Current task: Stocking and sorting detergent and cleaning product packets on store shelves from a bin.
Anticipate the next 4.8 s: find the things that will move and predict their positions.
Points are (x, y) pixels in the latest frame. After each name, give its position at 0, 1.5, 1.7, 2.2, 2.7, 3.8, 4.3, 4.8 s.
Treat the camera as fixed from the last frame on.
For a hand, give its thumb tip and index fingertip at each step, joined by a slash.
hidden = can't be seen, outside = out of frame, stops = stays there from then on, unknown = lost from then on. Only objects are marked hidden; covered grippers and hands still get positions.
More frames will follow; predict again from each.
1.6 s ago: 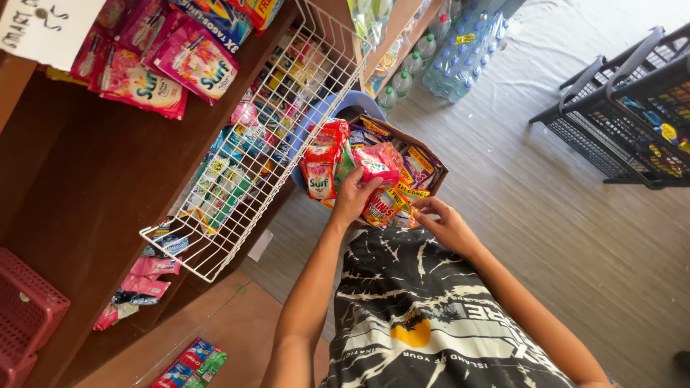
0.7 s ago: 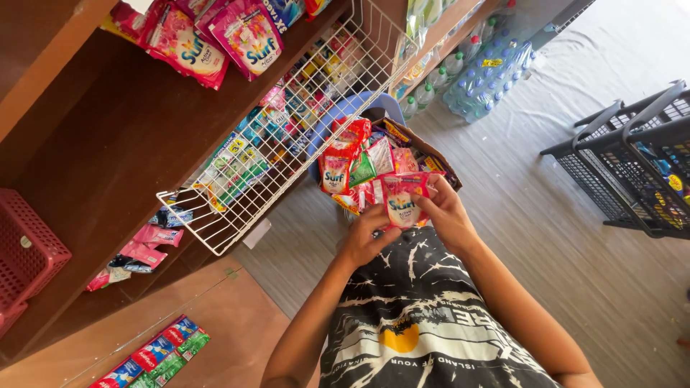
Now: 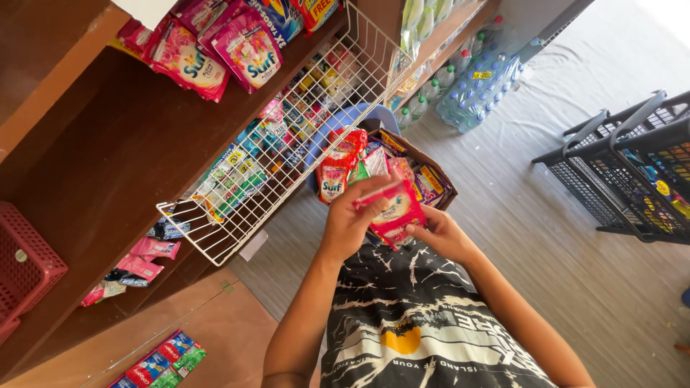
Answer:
pink Surf sachet strip: (392, 211) (387, 219) (387, 214) (393, 213) (404, 206) (432, 202) (412, 202) (384, 210)
left hand: (386, 201)/(388, 179) (369, 208)/(378, 182) (371, 211)/(390, 188) (382, 208)/(391, 194) (374, 199)/(399, 193) (423, 209)/(428, 195) (424, 212)/(421, 193) (355, 179)/(361, 170)
right hand: (408, 228)/(399, 213) (401, 240)/(392, 217) (395, 247)/(386, 228) (403, 224)/(396, 216) (410, 214)/(413, 205) (443, 201)/(457, 180) (433, 178)/(430, 167) (406, 230)/(405, 221)

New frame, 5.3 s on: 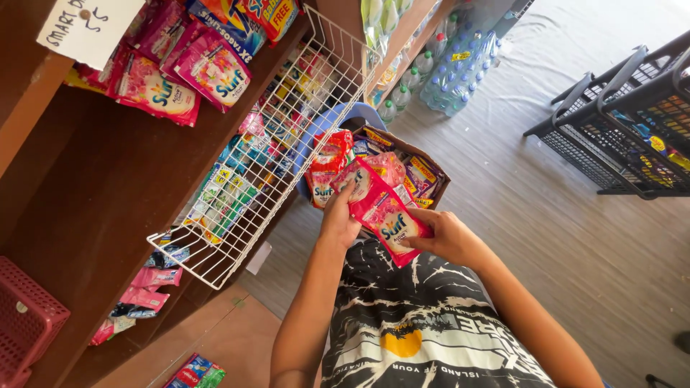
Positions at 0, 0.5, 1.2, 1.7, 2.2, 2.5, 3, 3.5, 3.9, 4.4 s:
pink Surf sachet strip: (379, 212) (379, 210) (383, 217) (387, 215) (387, 223) (397, 233) (406, 250) (393, 200) (383, 199) (383, 195)
left hand: (351, 181)/(359, 174) (353, 180)/(364, 173) (379, 209)/(363, 190) (380, 213)/(370, 205) (379, 214)/(380, 205) (386, 212)/(399, 211) (405, 231)/(412, 231) (374, 194)/(380, 193) (355, 179)/(367, 170) (379, 181)/(370, 166)
right hand: (403, 244)/(403, 214) (409, 244)/(405, 217) (395, 199)/(392, 184) (390, 201)/(387, 186) (387, 206)/(385, 184) (407, 188)/(415, 167) (397, 193)/(385, 201) (458, 171)/(449, 146) (410, 251)/(405, 241) (407, 253)/(398, 232)

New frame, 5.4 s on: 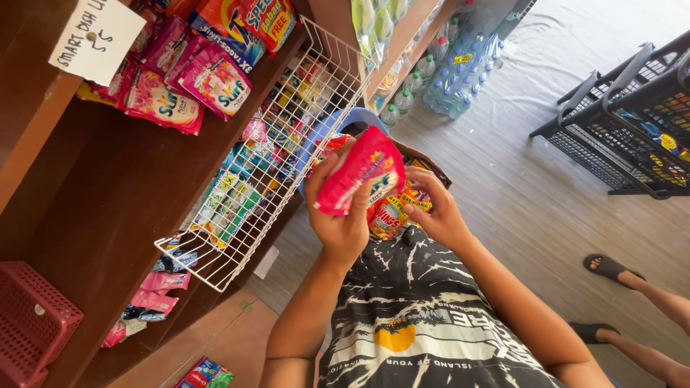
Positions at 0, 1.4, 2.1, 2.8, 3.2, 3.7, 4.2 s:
pink Surf sachet strip: (362, 175) (382, 204) (362, 203) (339, 181) (359, 190) (335, 180) (244, 160)
pink Surf sachet stack: (164, 102) (164, 102) (164, 102) (164, 102) (182, 111) (155, 111) (153, 118)
left hand: (367, 183)/(333, 156) (347, 200)/(368, 177) (324, 193)/(329, 181) (270, 198)/(249, 168) (210, 122)/(151, 116) (193, 121)/(128, 118) (250, 169)/(234, 158)
right hand: (404, 204)/(407, 176) (384, 202)/(380, 179) (369, 231)/(369, 180) (341, 209)/(336, 169) (364, 223)/(362, 181) (340, 208)/(336, 171) (267, 181)/(265, 142)

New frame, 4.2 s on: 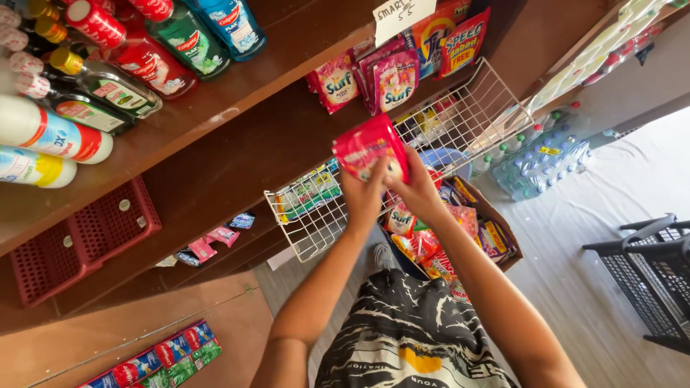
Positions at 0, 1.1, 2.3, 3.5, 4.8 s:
pink Surf sachet strip: (371, 151) (345, 86) (340, 101) (349, 102) (359, 102)
red Surf sachet strip: (400, 219) (400, 219) (400, 219) (400, 219) (420, 200)
left hand: (387, 159)/(372, 145) (346, 93)/(307, 91) (401, 135)/(415, 125) (361, 121)/(339, 85) (420, 226)/(416, 211)
right hand: (386, 177)/(396, 144) (374, 137)/(377, 104) (441, 222)/(443, 202) (374, 107)/(379, 66) (520, 269)/(526, 264)

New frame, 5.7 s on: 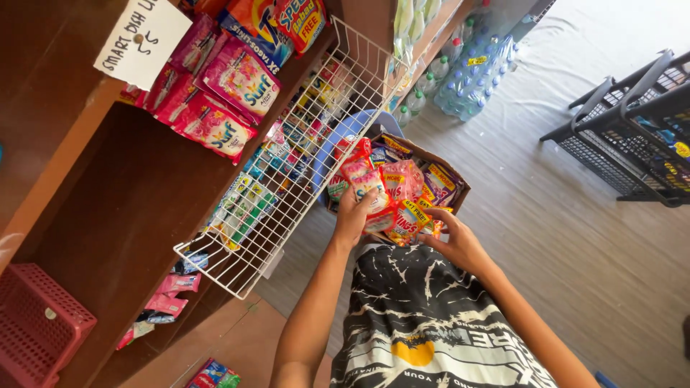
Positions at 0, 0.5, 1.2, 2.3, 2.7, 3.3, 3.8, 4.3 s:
red Surf sachet strip: (368, 192) (390, 207) (395, 210) (404, 210) (394, 218) (373, 203) (373, 215) (387, 224)
left hand: (377, 190)/(376, 181) (377, 192)/(380, 174) (358, 196)/(349, 180) (391, 218)/(394, 203) (390, 220)/(391, 202) (385, 217)/(386, 202) (364, 206)/(366, 191) (374, 213)/(373, 195)
right hand: (421, 235)/(426, 211) (406, 239)/(403, 211) (432, 233)/(427, 199) (412, 221)/(406, 200) (409, 216)/(408, 207) (433, 182)/(400, 182) (416, 263)/(416, 236) (431, 258)/(440, 223)

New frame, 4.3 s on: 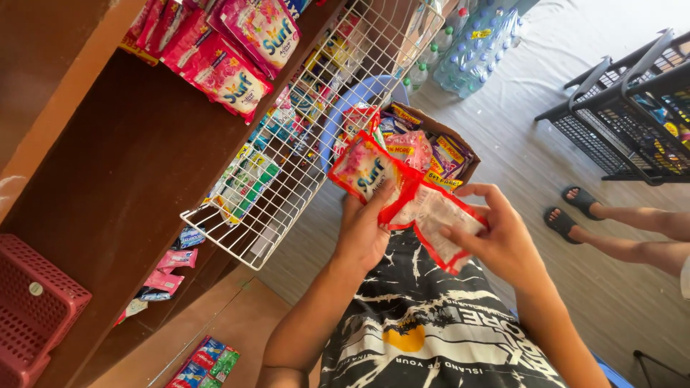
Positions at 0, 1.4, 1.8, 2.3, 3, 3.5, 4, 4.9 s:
red Surf sachet strip: (397, 196) (422, 208) (405, 202) (422, 206) (406, 208) (388, 192) (362, 174) (405, 196)
left hand: (387, 183)/(385, 164) (398, 205)/(386, 179) (395, 181)/(404, 176) (390, 179)/(414, 168) (403, 189)/(403, 175) (381, 178)/(374, 159) (331, 143)/(317, 127) (412, 208)/(412, 184)
right hand: (445, 233)/(456, 197) (439, 218)/(428, 211) (421, 231)/(420, 225) (429, 218)/(427, 193) (415, 222)/(421, 201) (399, 237)/(406, 198) (423, 258)/(414, 243) (412, 241)/(410, 216)

